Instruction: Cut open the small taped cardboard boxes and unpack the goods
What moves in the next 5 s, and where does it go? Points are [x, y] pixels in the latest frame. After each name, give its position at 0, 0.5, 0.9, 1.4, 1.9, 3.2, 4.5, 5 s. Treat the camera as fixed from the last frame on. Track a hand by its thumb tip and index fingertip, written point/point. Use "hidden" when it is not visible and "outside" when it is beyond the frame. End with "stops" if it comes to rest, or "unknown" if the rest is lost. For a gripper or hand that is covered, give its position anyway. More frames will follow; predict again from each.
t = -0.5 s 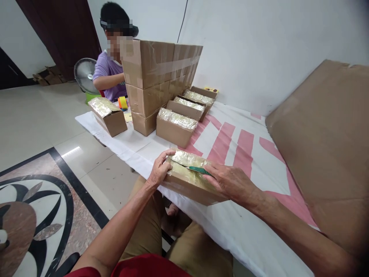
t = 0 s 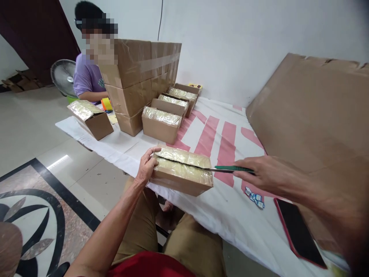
green utility knife: [232, 168] [222, 194] [228, 198] stops
white Super Meal pouch: hidden hidden [184, 167] [184, 167] [176, 165] [143, 143] [153, 131] [154, 134]
left hand: [156, 163]/[161, 151] [155, 164]/[152, 155] [155, 167]/[148, 171] [154, 171]/[149, 174] [157, 179]/[155, 174] [123, 145]/[114, 138] [144, 130]/[139, 134] [145, 148]/[141, 138]
right hand: [239, 171]/[236, 173] [224, 197]/[221, 191] [212, 169]/[205, 156] [208, 152]/[209, 144] [185, 165]/[182, 161] [177, 148]/[167, 138] [164, 135]/[166, 133] [189, 117]/[188, 118]

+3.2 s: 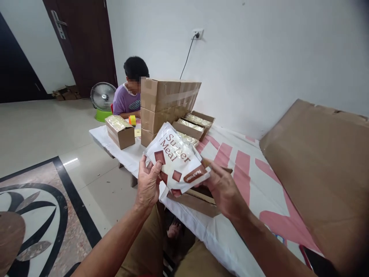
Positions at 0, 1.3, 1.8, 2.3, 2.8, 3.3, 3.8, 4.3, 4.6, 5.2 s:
small taped cardboard box: [199, 196] [199, 196] [199, 196] [204, 187] [168, 159] [168, 160] [167, 156] [170, 152] [175, 146] [176, 143]
white Super Meal pouch: [176, 159] [171, 149] [171, 151] [171, 151] hidden hidden hidden hidden hidden hidden
open cardboard box with taped flap: [187, 138] [187, 138] [187, 138] [187, 138] [187, 138] [187, 138] [187, 138] [187, 135] [190, 131] [187, 130]
left hand: [159, 158]/[144, 150] [163, 147]/[157, 150] [161, 163]/[159, 154] [181, 185]/[179, 172] [150, 147]/[150, 147] [155, 150]/[148, 143] [152, 151]/[140, 145] [170, 164]/[154, 153] [174, 155]/[160, 146] [174, 163]/[168, 152]
right hand: [209, 167]/[195, 158] [181, 155]/[183, 153] [208, 143]/[206, 144] [223, 207]/[226, 186] [177, 173]/[188, 159] [180, 169]/[191, 159] [175, 174]/[188, 164] [177, 171]/[184, 162] [180, 162]/[187, 155] [181, 166]/[185, 159]

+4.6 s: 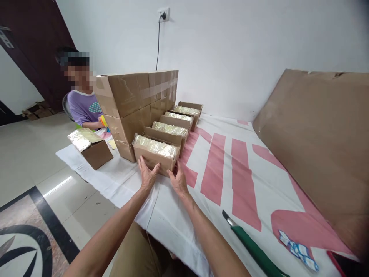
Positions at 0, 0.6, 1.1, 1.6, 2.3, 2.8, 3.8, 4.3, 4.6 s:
green utility knife: [254, 248] [254, 248] [254, 248] [254, 248] [254, 248] [254, 248] [258, 234] [261, 225] [195, 201]
small cardboard box with yellowish tape: [91, 148] [91, 148] [91, 146] [91, 148] [155, 195] [159, 196] [204, 220] [206, 219] [201, 223]
left hand: [158, 164]/[141, 155] [160, 172]/[152, 160] [90, 148]/[90, 143] [83, 149]/[87, 151] [199, 203]/[195, 206] [126, 190]/[129, 177] [176, 205]/[176, 188] [172, 211]/[175, 189] [173, 211]/[175, 187]
right hand: [167, 169]/[174, 158] [170, 173]/[174, 163] [167, 187]/[166, 182] [168, 186]/[166, 183] [204, 202]/[188, 188] [186, 222]/[187, 199] [241, 243]/[234, 236] [255, 228]/[245, 214] [198, 206]/[197, 206]

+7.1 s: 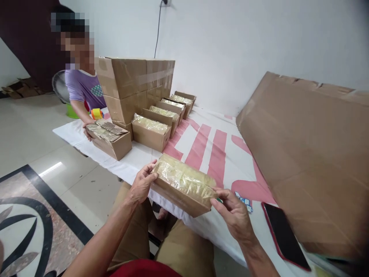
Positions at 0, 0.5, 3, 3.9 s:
small cardboard box with yellowish tape: [183, 185] [187, 184] [205, 181] [205, 181]
left hand: [161, 173]/[159, 168] [164, 169]/[165, 163] [163, 178]/[159, 166] [84, 172]/[105, 156]
right hand: [215, 199]/[217, 200] [209, 193]/[206, 189] unknown

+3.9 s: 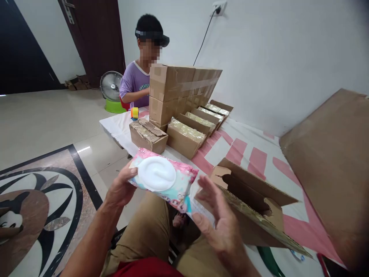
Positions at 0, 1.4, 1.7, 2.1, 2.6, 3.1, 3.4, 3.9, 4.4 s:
pink and blue wet wipes pack: [167, 182] [175, 151] [177, 153] [174, 151] stops
left hand: [140, 169]/[151, 156] [152, 147]/[159, 141] [163, 163]/[167, 155] [166, 164]/[167, 153] [167, 165]/[167, 154] [172, 168]/[172, 159] [180, 182]/[180, 177] unknown
right hand: [195, 208]/[203, 176] [181, 155]/[185, 155] [184, 168]/[188, 164] [174, 169]/[180, 160] [173, 172]/[180, 160] [174, 231]/[168, 221] [187, 245]/[177, 232] unknown

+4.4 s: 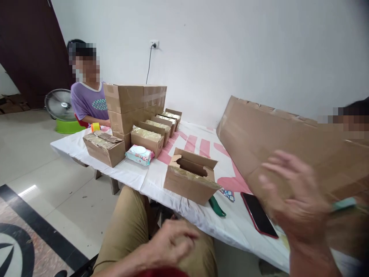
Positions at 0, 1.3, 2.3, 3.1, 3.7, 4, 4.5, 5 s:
small taped cardboard box: [146, 140] [146, 140] [146, 140] [146, 140] [151, 137] [152, 135] [155, 133] [158, 131]
small cardboard box with yellowish tape: [191, 175] [202, 148] [135, 158] [134, 156] [135, 154] [138, 152] [142, 148] [146, 145]
open cardboard box with taped flap: [157, 129] [157, 129] [157, 129] [157, 129] [160, 127] [162, 125] [164, 124] [167, 122]
open cardboard box with taped flap: [166, 121] [166, 121] [166, 121] [166, 121] [168, 119] [169, 118] [171, 117] [173, 116]
left hand: [194, 243]/[199, 240] [178, 157]/[170, 143] [119, 161]/[107, 154] [135, 174]/[121, 165] [139, 174]/[123, 164] [143, 172]/[127, 162] unknown
right hand: [252, 179]/[250, 169] [217, 168]/[225, 153] [147, 176]/[152, 159] [147, 182]/[152, 163] [151, 182]/[152, 166] [152, 181]/[153, 166] [157, 177]/[157, 167] [157, 177]/[157, 167]

